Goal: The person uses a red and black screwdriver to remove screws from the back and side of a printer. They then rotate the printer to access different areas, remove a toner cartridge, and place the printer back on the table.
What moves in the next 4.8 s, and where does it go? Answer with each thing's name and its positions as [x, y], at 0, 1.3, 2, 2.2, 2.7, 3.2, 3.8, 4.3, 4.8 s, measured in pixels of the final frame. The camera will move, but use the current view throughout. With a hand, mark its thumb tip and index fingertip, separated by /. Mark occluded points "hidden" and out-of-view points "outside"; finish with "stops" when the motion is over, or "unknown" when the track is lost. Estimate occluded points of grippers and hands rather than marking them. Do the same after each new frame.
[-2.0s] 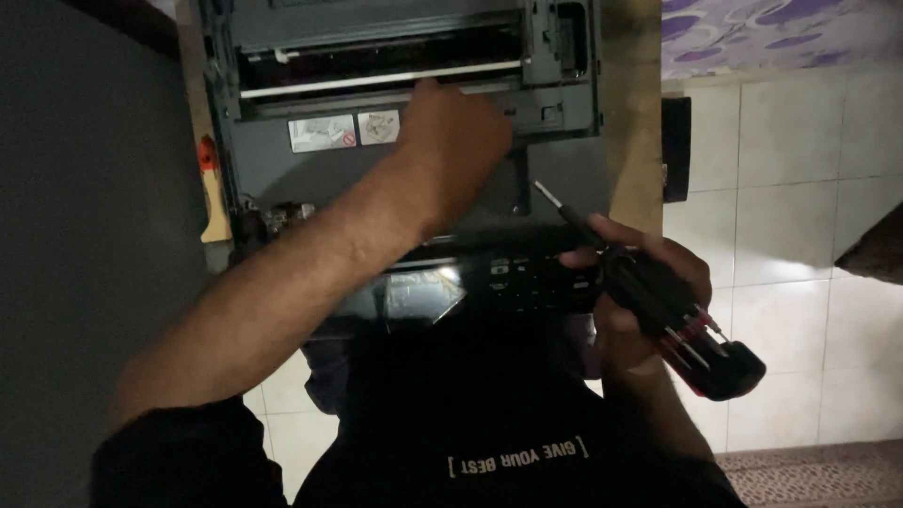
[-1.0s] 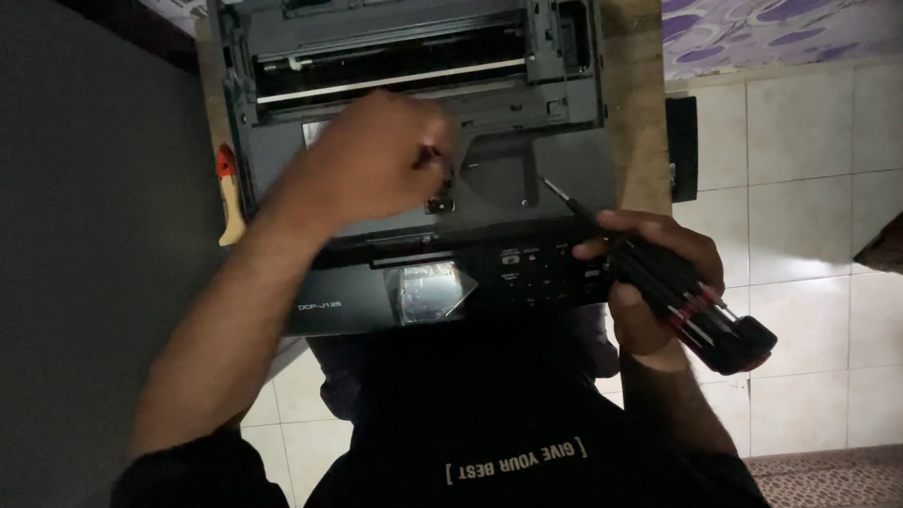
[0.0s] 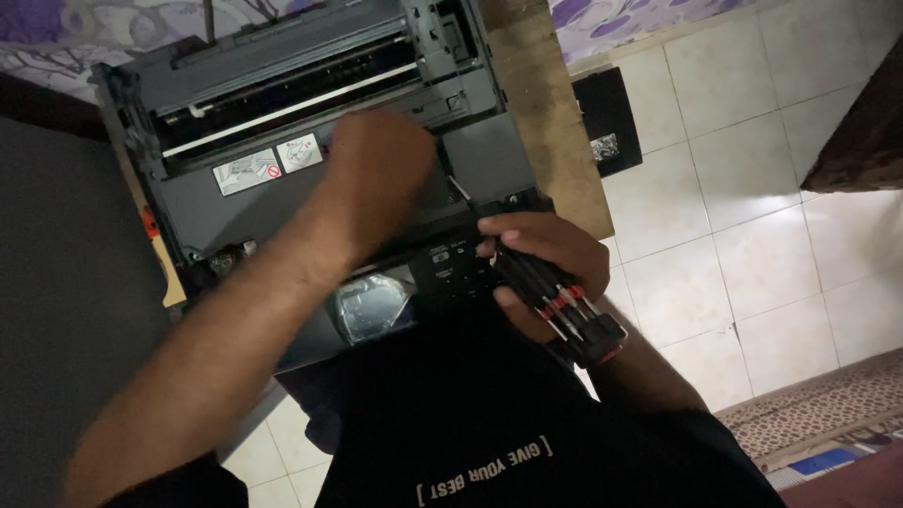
grey and black printer: [336, 176] [315, 156] [349, 189] [364, 172] [406, 182] [430, 224] [409, 219] [421, 210] [456, 153]
red and black screwdriver: [550, 294] [469, 279] [571, 271] [548, 260] [678, 123] [695, 67] [752, 231] [677, 330] [770, 170]
left hand: [399, 163]/[390, 180] [151, 274]/[176, 245] [111, 184]/[98, 140] [132, 148]/[128, 100] [186, 238]/[200, 231] [280, 364]/[279, 377] [149, 250]/[207, 219] [219, 51]/[244, 47] [202, 95]/[221, 101]
right hand: [497, 287]/[509, 240] [426, 258]/[435, 229] [517, 240]/[553, 211] [499, 232]/[520, 206] [623, 99]/[646, 70] [647, 38]/[671, 7] [705, 198]/[760, 197] [646, 303]/[678, 285] [740, 131]/[750, 123]

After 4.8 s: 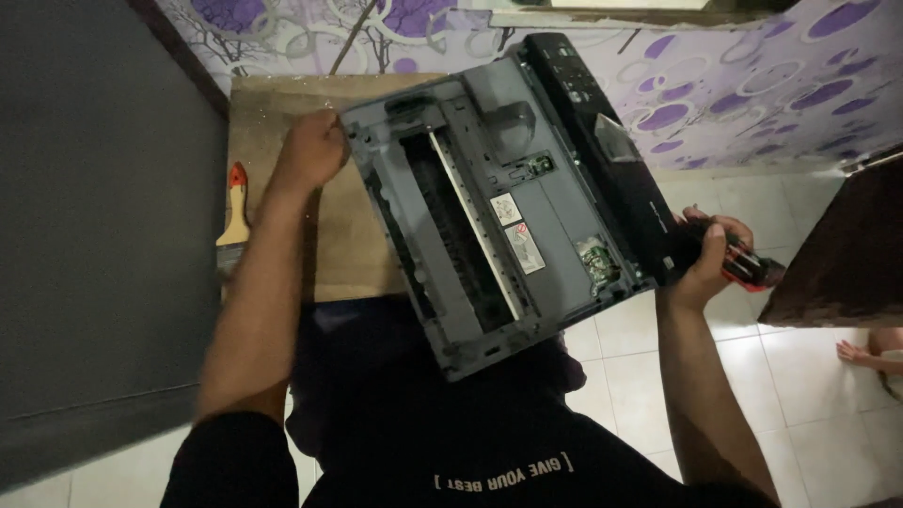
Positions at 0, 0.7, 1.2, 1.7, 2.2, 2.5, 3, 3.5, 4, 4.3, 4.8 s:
grey and black printer: [516, 205] [435, 202] [417, 193] [418, 182] [416, 175] [421, 172] [387, 170] stops
red and black screwdriver: [736, 260] [620, 82] [594, 68] [618, 187] [617, 182] [621, 178] [653, 195] [707, 231] [668, 253] [697, 261] [704, 268]
left hand: [332, 132]/[343, 139] [276, 313]/[252, 271] [289, 361]/[261, 314] [297, 351]/[266, 306] [294, 334]/[268, 315] [294, 329]/[278, 307] [242, 315]/[250, 302] [333, 303]/[337, 325] [416, 290]/[426, 302] [494, 251]/[482, 269] [537, 269]/[523, 268]
right hand: [714, 230]/[720, 226] [610, 58]/[613, 63] [563, 49]/[585, 46] [586, 170]/[598, 164] [576, 156]/[591, 149] [582, 158]/[594, 153] [656, 172]/[641, 166] [676, 230]/[673, 203] [624, 253]/[646, 218] [635, 255]/[670, 221] [629, 258]/[672, 224]

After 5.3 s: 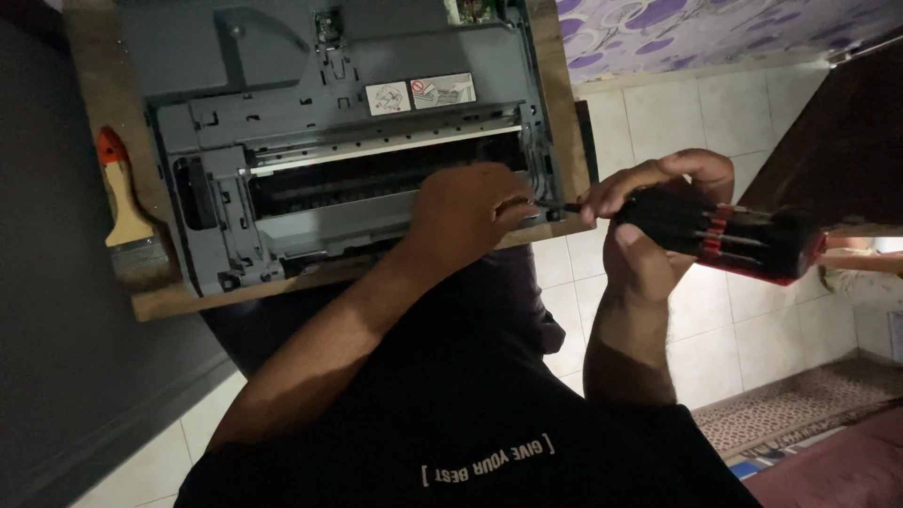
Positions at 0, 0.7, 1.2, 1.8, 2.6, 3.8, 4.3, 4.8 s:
red and black screwdriver: [708, 233] [685, 202] [685, 194] [698, 198] [680, 187] [650, 222] [657, 259] [653, 260]
left hand: [532, 212]/[524, 203] [535, 216]/[529, 205] [525, 233]/[540, 182] [517, 234]/[532, 179] [513, 226]/[525, 188] [513, 243]/[527, 191] [514, 235]/[525, 189] [516, 230]/[527, 188]
right hand: [618, 223]/[669, 176] [607, 218]/[652, 162] [604, 213]/[648, 159] [610, 218]/[653, 165] [602, 208]/[639, 166] [575, 231]/[602, 195] [573, 273]/[603, 227] [575, 277]/[598, 238]

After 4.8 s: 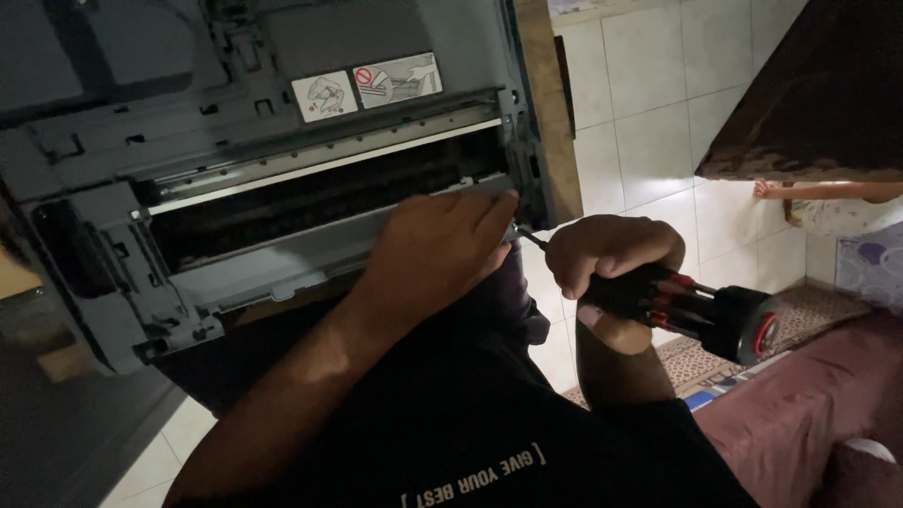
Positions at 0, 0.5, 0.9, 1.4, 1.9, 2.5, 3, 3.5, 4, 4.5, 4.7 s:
red and black screwdriver: [666, 299] [661, 320] [661, 306] [667, 246] [629, 233] [633, 215] [641, 225] [630, 219] [635, 213] [634, 208] [608, 217]
left hand: [504, 241]/[516, 195] [503, 242]/[514, 199] [501, 244]/[510, 200] [498, 246]/[511, 201] [498, 246]/[504, 207] [551, 228]/[526, 212] [551, 239]/[523, 218] [542, 236]/[551, 186] [550, 238]/[548, 201] [553, 238]/[539, 211] [541, 217]/[507, 224]
right hand: [575, 307]/[605, 274] [576, 321]/[601, 299] [570, 314]/[594, 283] [579, 278]/[601, 222] [531, 258]/[563, 211] [540, 244]/[611, 176] [577, 248]/[668, 174] [565, 250]/[658, 174] [570, 246]/[667, 179] [572, 246]/[660, 160] [608, 268]/[611, 199]

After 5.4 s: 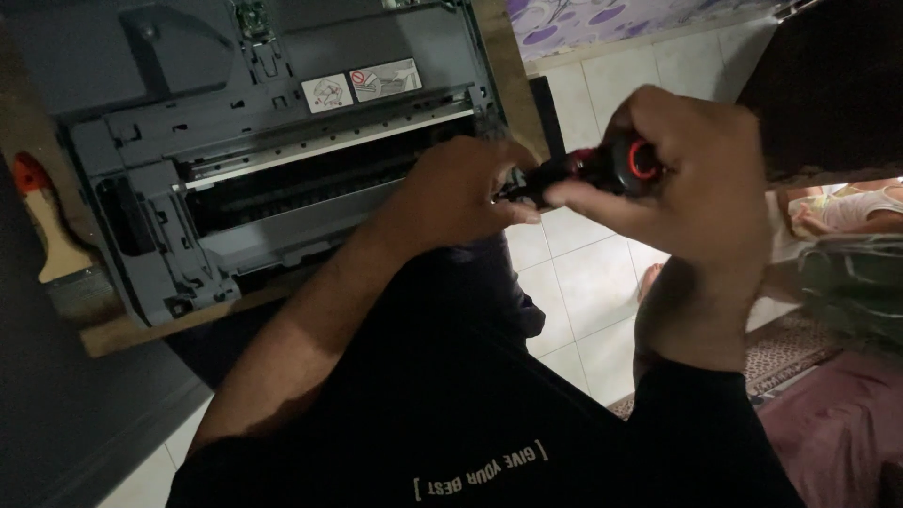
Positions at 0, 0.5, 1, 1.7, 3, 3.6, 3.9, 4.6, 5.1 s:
red and black screwdriver: [593, 168] [594, 164] [599, 156] [588, 180] [606, 167] [605, 208] [496, 218] [148, 264] [156, 260]
left hand: [536, 212]/[538, 178] [538, 218]/[516, 202] [529, 208]/[533, 185] [532, 209]/[513, 204] [264, 271]/[306, 257] [80, 312]/[128, 327] [126, 316]/[154, 323] [237, 282]/[213, 291] [235, 279]/[220, 284]
right hand: [548, 207]/[630, 153] [549, 184]/[613, 147] [553, 189]/[601, 128] [582, 202]/[588, 159] [573, 198]/[575, 150] [624, 220]/[600, 178] [499, 241]/[471, 200] [237, 306]/[105, 307] [230, 306]/[112, 307]

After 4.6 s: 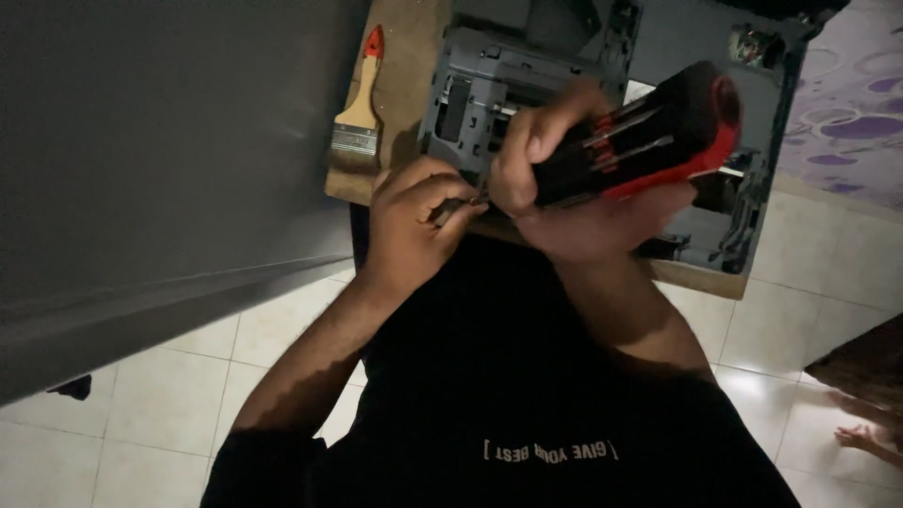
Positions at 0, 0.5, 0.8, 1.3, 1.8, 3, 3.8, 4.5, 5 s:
red and black screwdriver: [628, 141] [613, 142] [601, 148] [549, 151] [548, 148] [546, 162] [523, 184] [520, 192] [516, 187]
left hand: [486, 200]/[472, 196] [483, 197]/[476, 194] [484, 200]/[485, 196] [488, 205]/[483, 201] [487, 223]/[483, 194] [472, 201]/[483, 193] [480, 210]/[477, 220] [486, 205]/[491, 215] [483, 209]/[494, 185]
right hand: [681, 207]/[536, 156] [649, 205]/[524, 159] [623, 210]/[510, 169] [570, 211]/[474, 176] [572, 199]/[482, 172] [557, 214]/[487, 182] [496, 228]/[485, 110] [505, 230]/[492, 171] [517, 217]/[470, 162]

